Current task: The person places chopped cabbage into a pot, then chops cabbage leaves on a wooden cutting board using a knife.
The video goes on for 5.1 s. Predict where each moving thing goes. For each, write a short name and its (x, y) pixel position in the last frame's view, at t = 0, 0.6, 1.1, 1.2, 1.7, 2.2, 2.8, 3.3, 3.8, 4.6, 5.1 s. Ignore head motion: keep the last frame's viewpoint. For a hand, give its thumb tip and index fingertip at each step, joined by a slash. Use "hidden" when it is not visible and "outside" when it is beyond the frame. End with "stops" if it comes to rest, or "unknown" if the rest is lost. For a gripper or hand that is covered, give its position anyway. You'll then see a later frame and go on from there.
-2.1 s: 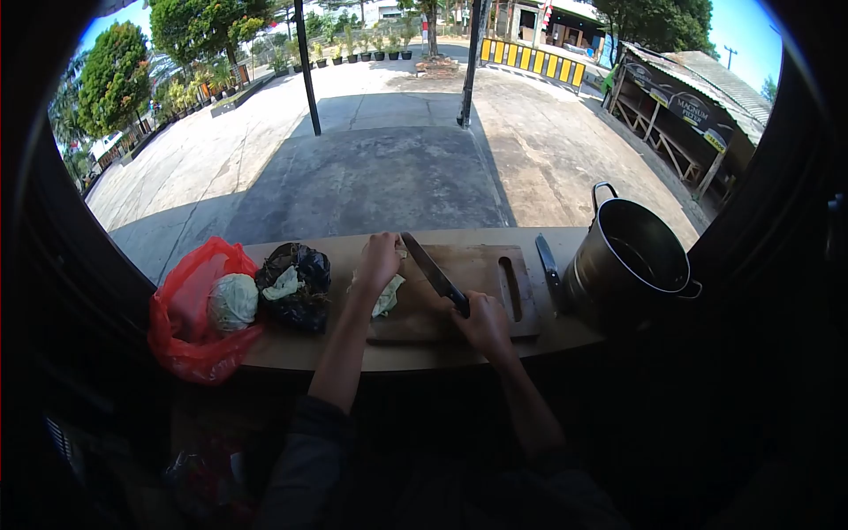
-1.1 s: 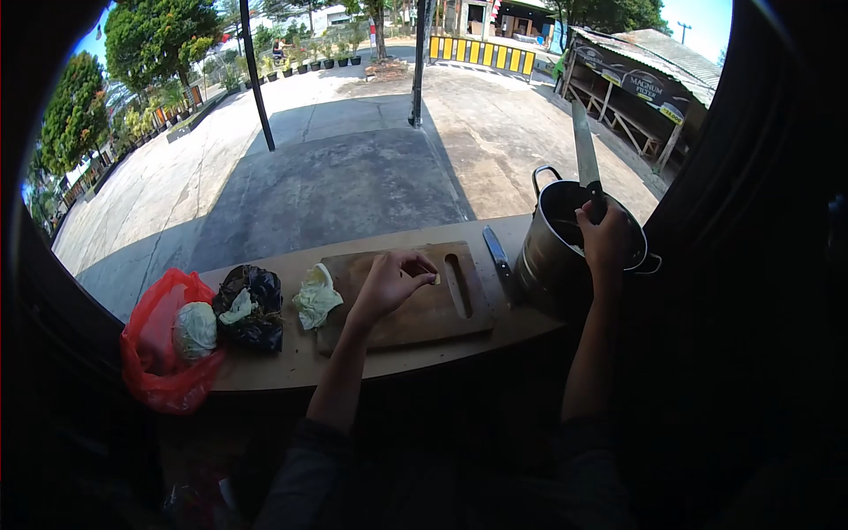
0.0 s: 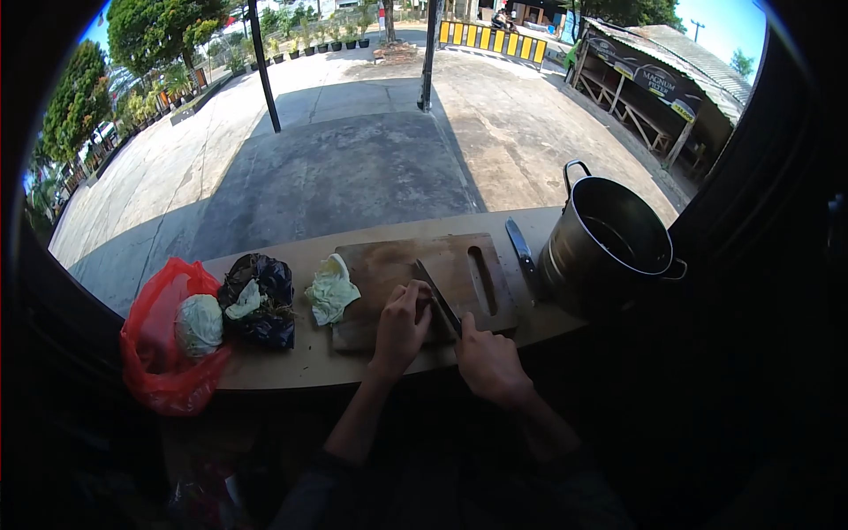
large black-handled kitchen knife: (443, 302) (432, 286) (425, 281) (430, 284) (462, 288) (610, 257) (539, 268) (459, 289) (447, 296) (449, 286) (438, 292)
tiny cabbage scrap: (431, 301) (430, 300) (425, 300) (427, 300) (506, 255) (590, 204) hidden hidden hidden hidden hidden
large curled cabbage leaf: (331, 290) (331, 290) (331, 290) (331, 290) (331, 290) (331, 290) (331, 290) (334, 288) (405, 308) (387, 284) (361, 281)
left hand: (428, 306)/(426, 291) (427, 305)/(422, 294) (426, 304)/(417, 297) (427, 303)/(417, 295) (433, 300)/(432, 292) (585, 199)/(588, 193) (401, 264)/(393, 254) (336, 303)/(328, 293) (387, 304)/(373, 286) (382, 279)/(375, 271) (352, 266)/(352, 249)
right hand: (461, 344)/(469, 332) (456, 328)/(459, 318) (449, 323)/(457, 317) (452, 318)/(462, 315) (476, 326)/(480, 325) (595, 314)/(585, 320) (543, 322)/(537, 321) (477, 335)/(477, 341) (467, 335)/(470, 338) (461, 327)/(464, 330) (451, 330)/(452, 332)

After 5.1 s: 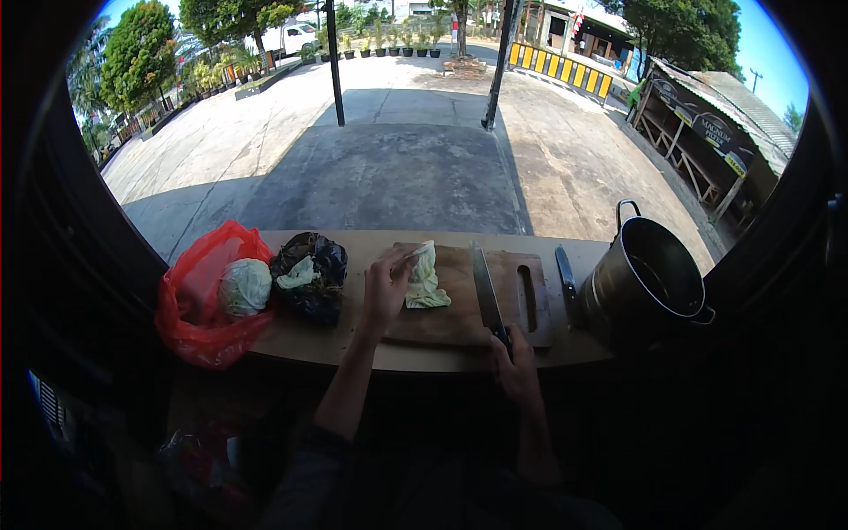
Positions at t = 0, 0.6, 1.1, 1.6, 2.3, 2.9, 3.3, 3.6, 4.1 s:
large black-handled kitchen knife: (488, 299) (483, 299) (492, 305) (501, 306) (501, 318) (503, 321) (497, 312) (461, 290) (508, 326)
large curled cabbage leaf: (423, 274) (399, 282) (418, 288) stops
flat cabbage leaf section: hidden (426, 285) (432, 286) (458, 289) (467, 294) (474, 291) stops
left hand: (412, 261)/(415, 245) (390, 272)/(394, 260) (433, 294)/(428, 288) (457, 285)/(454, 284) (462, 304)/(454, 300) (472, 311)/(468, 300) (468, 309)/(465, 304) (466, 310)/(465, 305) (451, 308)/(452, 299)
right hand: (493, 337)/(493, 339) (494, 337)/(495, 343) (507, 350)/(508, 355) (513, 350)/(515, 356) (511, 358)/(515, 361) (528, 354)/(535, 344) (530, 340)/(538, 330) (493, 320)/(499, 312) (546, 359)/(550, 347)

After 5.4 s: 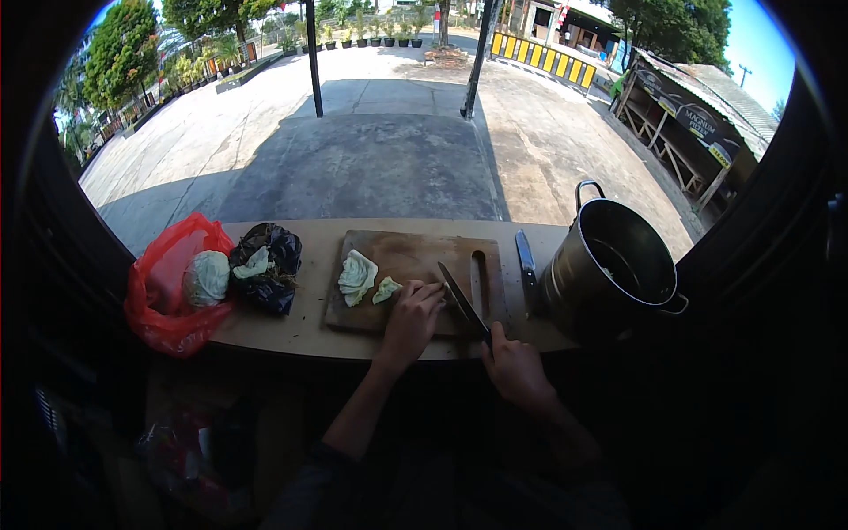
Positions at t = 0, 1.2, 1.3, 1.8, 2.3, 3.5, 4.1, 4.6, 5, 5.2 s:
large black-handled kitchen knife: (465, 303) (466, 302) (461, 292) (458, 298) (442, 277) (453, 296) (452, 292) (450, 291) (436, 272) (451, 295)
flat cabbage leaf section: (439, 291) (445, 301) (444, 301) (446, 302) (443, 303) (441, 302) (432, 305) stops
right hand: (485, 345)/(495, 342) (489, 339)/(499, 336) (484, 327)/(496, 324) (478, 333)/(491, 332) (466, 319)/(472, 311) (471, 337)/(482, 330) (476, 338)/(483, 329) (466, 328)/(479, 324) (458, 314)/(463, 306) (474, 339)/(479, 331)

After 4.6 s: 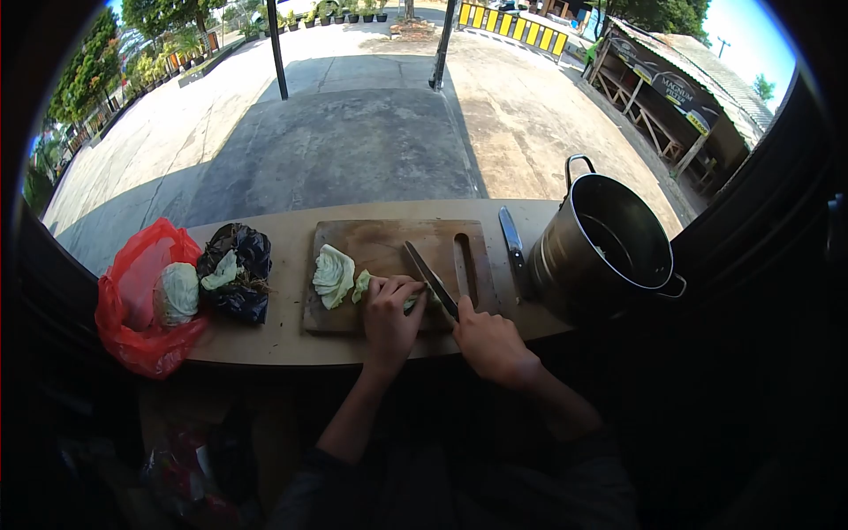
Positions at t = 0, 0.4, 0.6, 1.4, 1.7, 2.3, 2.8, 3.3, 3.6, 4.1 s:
large black-handled kitchen knife: (435, 284) (418, 262) (436, 287) (416, 271) (424, 278) (432, 284) (434, 294) (415, 269) (425, 278) (429, 285)
right hand: (456, 323)/(468, 317) (445, 306)/(450, 297) (465, 333)/(469, 324) (445, 313)/(451, 306) (453, 318)/(456, 310) (462, 318)/(471, 309) (462, 343)/(468, 337) (445, 316)/(451, 308) (450, 319)/(463, 313) (452, 331)/(463, 323)

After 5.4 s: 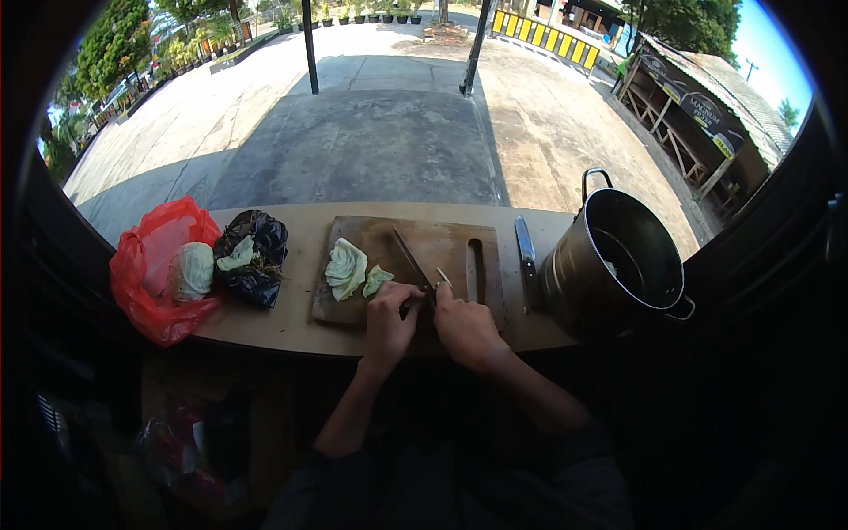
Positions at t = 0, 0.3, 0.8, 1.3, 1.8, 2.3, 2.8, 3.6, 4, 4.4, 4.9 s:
large black-handled kitchen knife: (417, 266) (431, 282) (432, 287) (431, 286) (418, 286) (428, 286) (412, 274) (419, 275) (420, 283) (411, 263) (409, 268)
right hand: (443, 310)/(448, 302) (455, 322)/(468, 316) (451, 331)/(465, 327) (450, 331)/(464, 326) (453, 332)/(457, 322) (447, 324)/(461, 316) (441, 323)/(444, 314) (442, 315)/(451, 307) (440, 328)/(450, 322) (436, 301)/(447, 296) (432, 313)/(445, 309)

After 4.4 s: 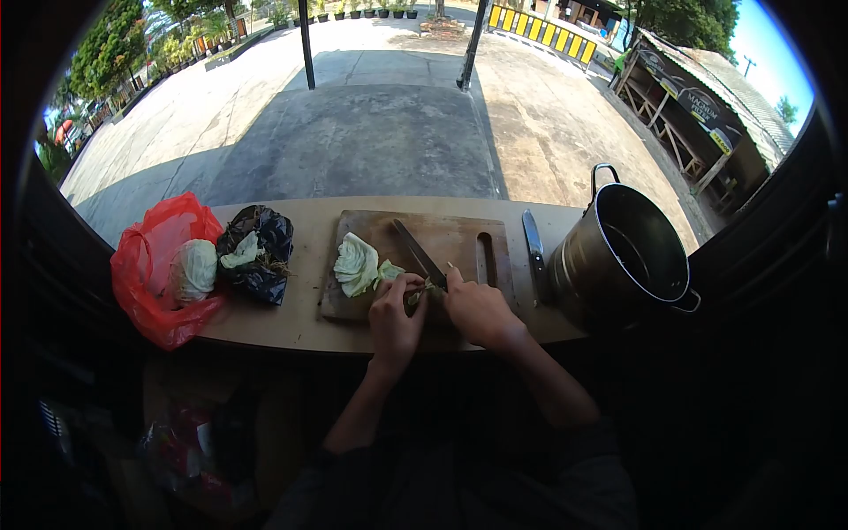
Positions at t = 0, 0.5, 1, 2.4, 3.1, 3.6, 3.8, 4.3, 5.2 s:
large black-handled kitchen knife: (423, 257) (421, 262) (423, 266) (411, 261) (417, 274) (413, 273) (406, 274) (404, 275) (451, 267)
left hand: (424, 294)/(419, 280) (424, 292)/(418, 283) (423, 293)/(417, 282) (417, 301)/(418, 290) (414, 301)/(406, 292) (409, 301)/(402, 290) (409, 304)/(403, 287) (408, 307)/(400, 287) (388, 273)/(395, 264)
right hand: (449, 296)/(459, 290) (445, 307)/(457, 304) (449, 318)/(454, 307) (446, 300)/(450, 292) (443, 310)/(455, 303) (438, 309)/(446, 301) (431, 320)/(441, 313) (428, 322)/(438, 315) (464, 308)/(478, 308)

